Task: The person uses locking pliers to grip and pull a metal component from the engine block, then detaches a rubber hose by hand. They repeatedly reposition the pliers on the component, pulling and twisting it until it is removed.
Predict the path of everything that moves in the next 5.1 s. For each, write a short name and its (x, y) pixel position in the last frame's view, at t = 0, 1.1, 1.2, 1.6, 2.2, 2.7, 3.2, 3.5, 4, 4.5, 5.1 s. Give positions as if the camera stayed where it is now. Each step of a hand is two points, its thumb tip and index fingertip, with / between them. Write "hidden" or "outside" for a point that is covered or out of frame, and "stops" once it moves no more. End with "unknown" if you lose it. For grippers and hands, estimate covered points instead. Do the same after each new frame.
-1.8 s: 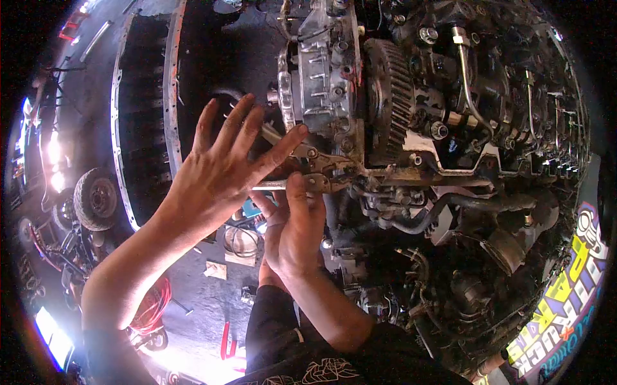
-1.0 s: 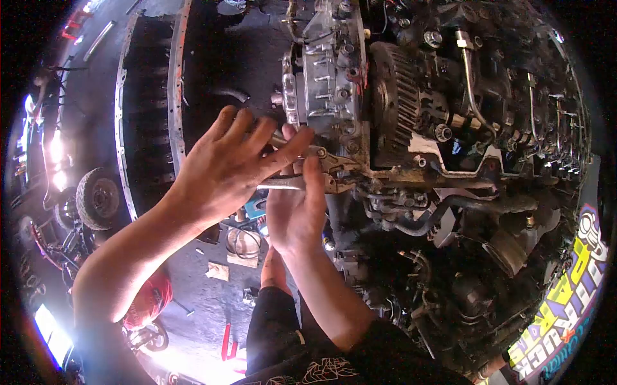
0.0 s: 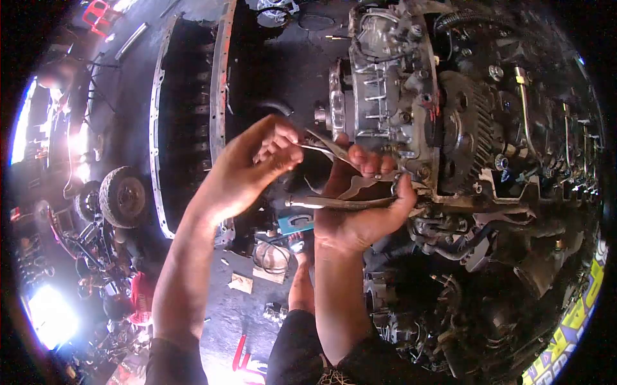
metal locking pliers: (359, 183) (360, 186) (363, 185) (365, 183) (375, 185) (378, 185) (378, 187) (377, 188) (378, 188) (376, 187) (363, 185)
left hand: (299, 156)/(296, 140) (292, 199)/(289, 198) (297, 203)/(294, 180) (344, 164)/(339, 145) (347, 180)/(351, 131) (327, 166)/(343, 130) (331, 166)/(341, 148) (328, 166)/(340, 139) (333, 164)/(343, 141) (331, 168)/(343, 145) (293, 191)/(287, 194)
right hand: (413, 179)/(386, 173) (412, 178)/(388, 172) (412, 177)/(389, 171) (412, 179)/(396, 167) (409, 181)/(399, 169) (412, 175)/(396, 172) (419, 177)/(397, 177) (420, 176)/(398, 175) (419, 177)/(397, 175) (421, 178)/(396, 176) (418, 179)/(399, 172)

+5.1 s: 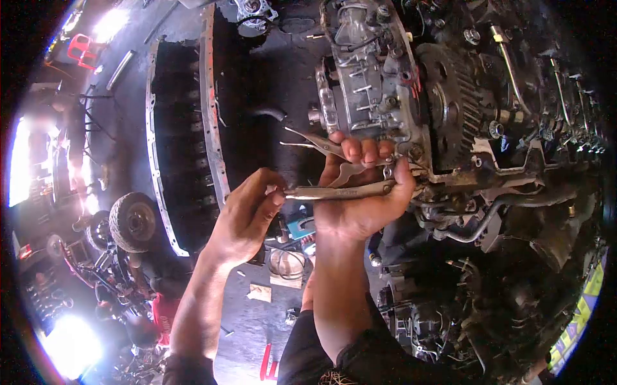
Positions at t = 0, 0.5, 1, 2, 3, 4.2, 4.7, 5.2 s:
metal locking pliers: (351, 175) (352, 175) (361, 178) (330, 185) (356, 182) (364, 183) (368, 199) (390, 221)
left hand: (281, 191)/(279, 196) (276, 186)/(282, 195) (319, 176)/(311, 138) (269, 203)/(275, 192) (316, 171)/(321, 141) (345, 187)/(353, 156) (357, 212)/(356, 189) (391, 234)/(383, 210)
right hand: (409, 161)/(386, 155) (413, 164)/(386, 155) (407, 158)/(389, 136) (410, 158)/(391, 141) (408, 170)/(381, 162) (372, 161)/(340, 165) (370, 177)/(347, 192) (381, 217)/(368, 225)

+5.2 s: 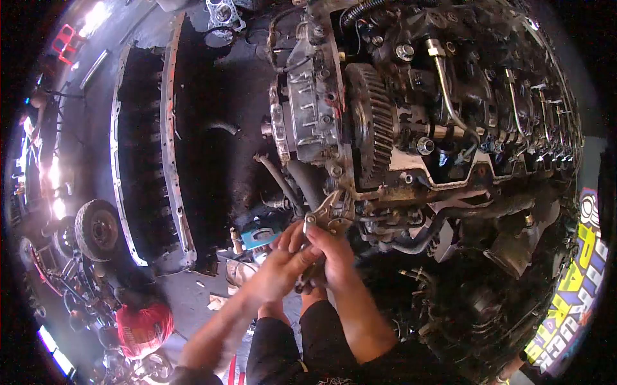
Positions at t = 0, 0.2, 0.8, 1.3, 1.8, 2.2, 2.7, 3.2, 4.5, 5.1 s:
metal locking pliers: (318, 236) (322, 232) (302, 228) (284, 207) (282, 192) (289, 184) (291, 180) (291, 179) (308, 231) (311, 237)
left hand: (317, 249)/(312, 225) (322, 256)/(326, 245) (286, 250)/(287, 238) (266, 205)/(274, 190) (243, 216)/(270, 146) (255, 176)/(270, 148) (260, 172)/(289, 141) (260, 167)/(302, 135) (297, 259)/(281, 199) (310, 263)/(285, 219)
right hand: (308, 232)/(297, 239) (321, 230)/(304, 231) (316, 222)/(288, 207) (286, 198)/(272, 185) (302, 176)/(268, 150) (264, 227)/(270, 210) (317, 206)/(305, 208) (320, 206)/(305, 198) (346, 224)/(332, 223) (330, 255)/(292, 236)

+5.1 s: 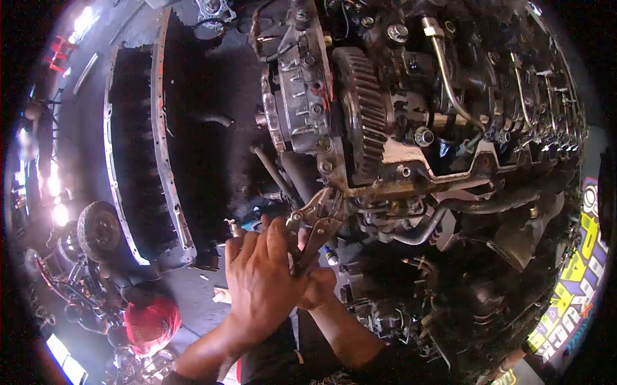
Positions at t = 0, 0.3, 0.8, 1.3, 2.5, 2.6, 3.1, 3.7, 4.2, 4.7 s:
metal locking pliers: (305, 234) (301, 234) (298, 225) (301, 230) (306, 231) (307, 232) (308, 232) (315, 231) (306, 237) (330, 237)
left hand: (304, 262)/(275, 218) (289, 276)/(274, 208) (306, 264)/(322, 220) (309, 269)/(327, 231) (315, 270)/(331, 228) (317, 269)/(332, 227) (321, 275)/(336, 229) (325, 274)/(337, 228) (307, 254)/(309, 225) (332, 247)/(336, 247)
right hand: (326, 252)/(286, 232) (289, 262)/(277, 228) (287, 251)/(278, 222) (288, 248)/(280, 221) (282, 252)/(276, 229) (280, 255)/(274, 231) (283, 253)/(276, 232) (284, 257)/(276, 237) (283, 247)/(281, 258) (322, 263)/(313, 256)

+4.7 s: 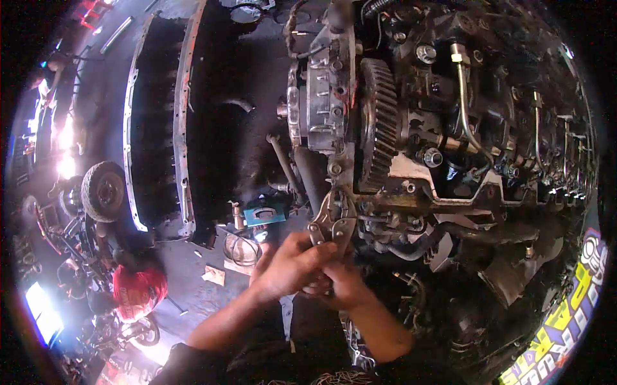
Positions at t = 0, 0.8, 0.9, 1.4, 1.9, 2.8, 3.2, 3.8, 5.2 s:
metal locking pliers: (328, 237) (294, 224) (291, 221) (283, 214) (285, 210) (265, 204) (247, 224) (273, 184) (279, 177)
left hand: (328, 246)/(331, 247) (298, 240)/(296, 242) (291, 235)/(288, 237) (285, 246)/(288, 214) (268, 220)/(266, 203) (233, 208)/(242, 188) (213, 215)/(219, 200) (242, 150)/(269, 143) (240, 186)/(280, 133)
right hand: (315, 260)/(308, 252) (277, 233)/(268, 256) (274, 227)/(256, 254) (237, 247)/(238, 230) (269, 215)/(260, 188) (250, 205)/(245, 199) (244, 231)/(245, 215) (261, 202)/(267, 188) (269, 191)/(274, 173)

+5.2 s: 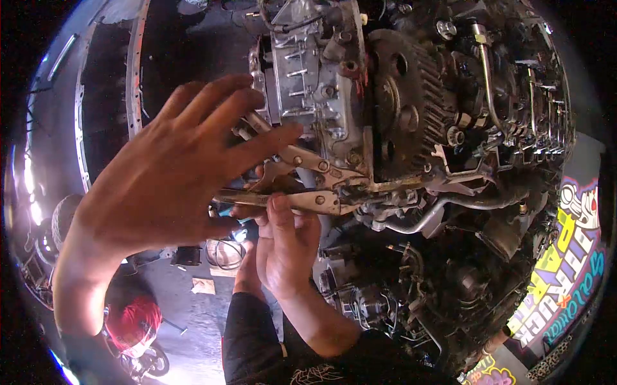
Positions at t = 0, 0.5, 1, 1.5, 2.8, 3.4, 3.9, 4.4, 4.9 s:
left hand: (241, 201)/(288, 124) (246, 165)/(304, 129) (250, 176)/(285, 131) (260, 185)/(310, 130) (190, 200)/(199, 179) (187, 195)/(196, 198) (204, 200)/(200, 194) (206, 208)/(201, 200) (250, 172)/(270, 128)
right hand: (274, 199)/(272, 174) (277, 197)/(278, 174) (274, 194)/(279, 167) (287, 196)/(284, 169) (315, 166)/(281, 164) (314, 166)/(278, 166) (313, 167)/(274, 165) (308, 168)/(276, 164) (306, 169)/(300, 152)

